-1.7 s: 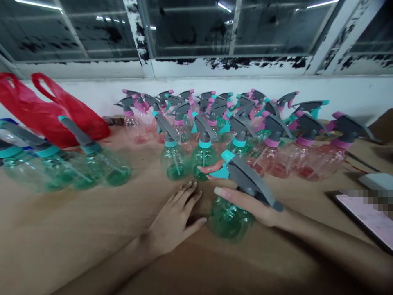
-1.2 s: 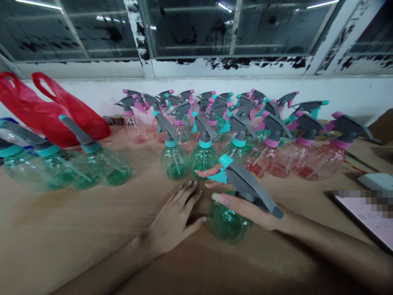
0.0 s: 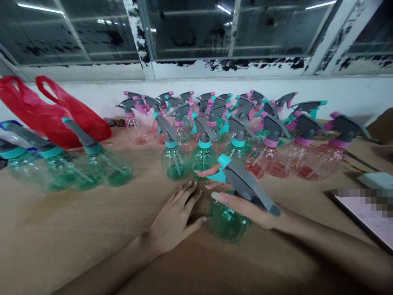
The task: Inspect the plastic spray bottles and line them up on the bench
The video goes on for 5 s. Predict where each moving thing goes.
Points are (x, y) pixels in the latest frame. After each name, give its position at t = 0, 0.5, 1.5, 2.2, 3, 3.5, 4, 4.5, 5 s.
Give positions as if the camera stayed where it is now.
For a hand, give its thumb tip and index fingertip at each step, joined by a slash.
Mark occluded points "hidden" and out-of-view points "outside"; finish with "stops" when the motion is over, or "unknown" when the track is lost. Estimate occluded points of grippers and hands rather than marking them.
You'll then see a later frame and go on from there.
green spray bottle with grey and teal trigger: (230, 208) (230, 208) (211, 214) (141, 202) (140, 162) (140, 159) stops
green spray bottle with grey and teal trigger: (175, 157) (175, 157) (175, 157) (175, 157) (168, 161) (167, 173) (200, 205) (240, 208) (240, 202)
left hand: (204, 218)/(203, 192) (204, 218)/(203, 191) (214, 248)/(202, 198) (144, 217)/(133, 191) (140, 169)/(129, 161) (163, 195)/(144, 163) (202, 233)/(190, 190) (236, 234)/(235, 190) (233, 225)/(233, 184)
right hand: (215, 199)/(207, 179) (214, 195)/(210, 182) (193, 200)/(188, 176) (113, 227)/(114, 168) (159, 135)/(168, 121) (159, 146)/(163, 128) (198, 201)/(208, 192) (236, 199)/(223, 170) (231, 186)/(226, 171)

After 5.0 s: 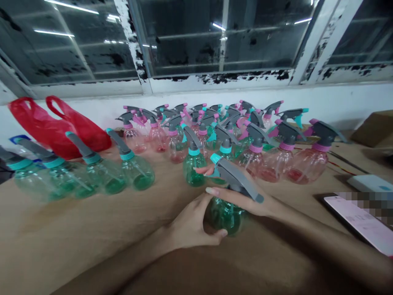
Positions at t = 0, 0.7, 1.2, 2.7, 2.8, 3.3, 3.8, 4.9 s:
left hand: (221, 231)/(222, 190) (211, 232)/(212, 197) (212, 230)/(210, 200) stops
right hand: (211, 191)/(207, 177) (214, 191)/(207, 176) (216, 191)/(210, 176) (215, 187)/(211, 174) (213, 187)/(211, 175) (215, 187)/(212, 171) (215, 185)/(214, 169) (215, 187)/(212, 172)

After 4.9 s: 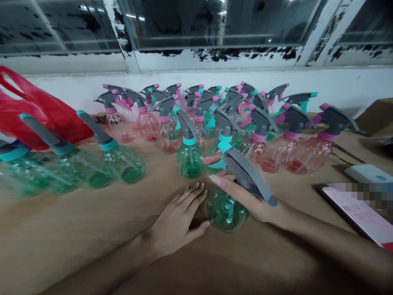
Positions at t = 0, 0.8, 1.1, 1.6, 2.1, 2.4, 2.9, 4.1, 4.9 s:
right hand: (214, 184)/(211, 165) (215, 184)/(211, 166) (214, 185)/(211, 167) (215, 187)/(211, 169) (216, 179)/(215, 173) (216, 180)/(213, 161) (216, 179)/(213, 163) (216, 177)/(213, 165) (217, 177)/(213, 171)

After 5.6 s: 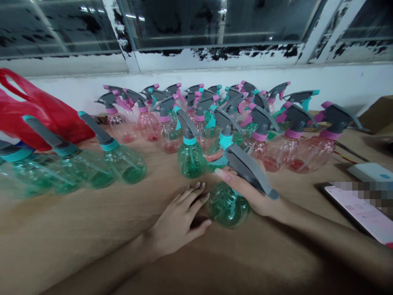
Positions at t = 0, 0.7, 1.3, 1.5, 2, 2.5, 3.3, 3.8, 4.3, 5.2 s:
green spray bottle with grey and teal trigger: (231, 197) (231, 198) (231, 197) (233, 198) (232, 197) (226, 203) (155, 201) (156, 168) (156, 159) (155, 157)
green spray bottle with grey and teal trigger: (192, 155) (192, 155) (192, 155) (192, 155) (192, 155) (192, 155) (192, 155) (192, 155) (189, 156) (208, 195)
left hand: (209, 222)/(209, 197) (209, 222)/(209, 196) (208, 222)/(210, 196) (208, 222)/(210, 196) (209, 223)/(209, 194) (216, 228)/(211, 192) (160, 213)/(146, 193) (157, 179)/(142, 162) (158, 167)/(143, 148) (211, 224)/(196, 197)
right hand: (218, 176)/(214, 165) (216, 175)/(214, 165) (218, 176)/(216, 167) (219, 174)/(223, 177) (218, 176)/(214, 163) (210, 182)/(203, 163) (111, 191)/(117, 152) (159, 139)/(175, 133) (178, 129)/(191, 132) (197, 180)/(220, 177)

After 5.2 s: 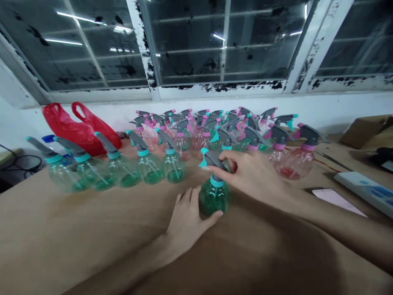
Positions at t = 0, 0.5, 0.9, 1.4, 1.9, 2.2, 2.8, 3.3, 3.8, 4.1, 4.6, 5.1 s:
green spray bottle with grey and teal trigger: (214, 192) (237, 197) (240, 196) (242, 196) (245, 198) (245, 199) (246, 198) (245, 198) (246, 198) stops
left hand: (217, 211)/(205, 191) (242, 218)/(228, 196) (247, 219)/(233, 185) (231, 221)/(224, 186) (224, 219)/(221, 194) stops
right hand: (208, 168)/(223, 171) (234, 194)/(232, 165) (232, 173)/(228, 163) (234, 172)/(230, 170) (234, 178)/(227, 168) (234, 179)/(227, 167) (234, 178)/(225, 164) (235, 178)/(226, 166) (236, 178)/(228, 169) (238, 173)/(237, 179) (237, 175)/(228, 170) (238, 174)/(227, 173)

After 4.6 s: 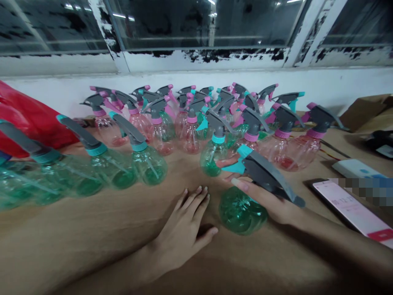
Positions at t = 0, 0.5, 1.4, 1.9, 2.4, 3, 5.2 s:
right hand: (234, 184)/(220, 176) (235, 184)/(219, 179) (233, 185)/(222, 167) (234, 185)/(221, 168) (234, 179)/(225, 175) (231, 180)/(222, 169) (234, 181)/(221, 168)

